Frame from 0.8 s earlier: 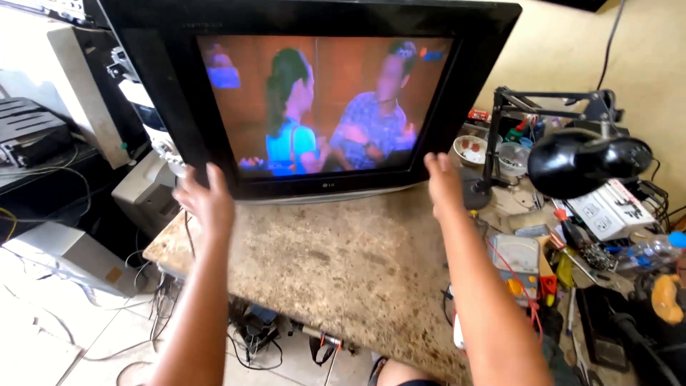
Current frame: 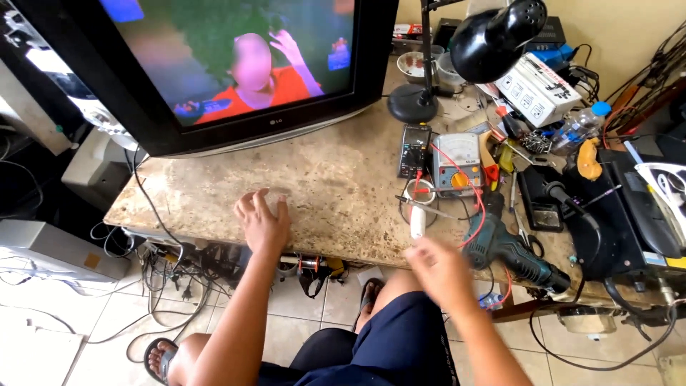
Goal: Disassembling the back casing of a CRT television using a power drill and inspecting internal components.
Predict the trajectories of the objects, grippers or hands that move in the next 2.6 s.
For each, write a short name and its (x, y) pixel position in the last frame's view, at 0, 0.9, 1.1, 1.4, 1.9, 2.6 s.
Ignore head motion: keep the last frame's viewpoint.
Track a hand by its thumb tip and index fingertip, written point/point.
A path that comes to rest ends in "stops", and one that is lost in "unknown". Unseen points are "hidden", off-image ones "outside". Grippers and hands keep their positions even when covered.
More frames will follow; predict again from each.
left hand: (282, 202)/(266, 194) (283, 212)/(274, 205) stops
right hand: (402, 253)/(407, 244) (501, 262)/(505, 234) (502, 258)/(510, 235) (504, 248)/(514, 227) stops

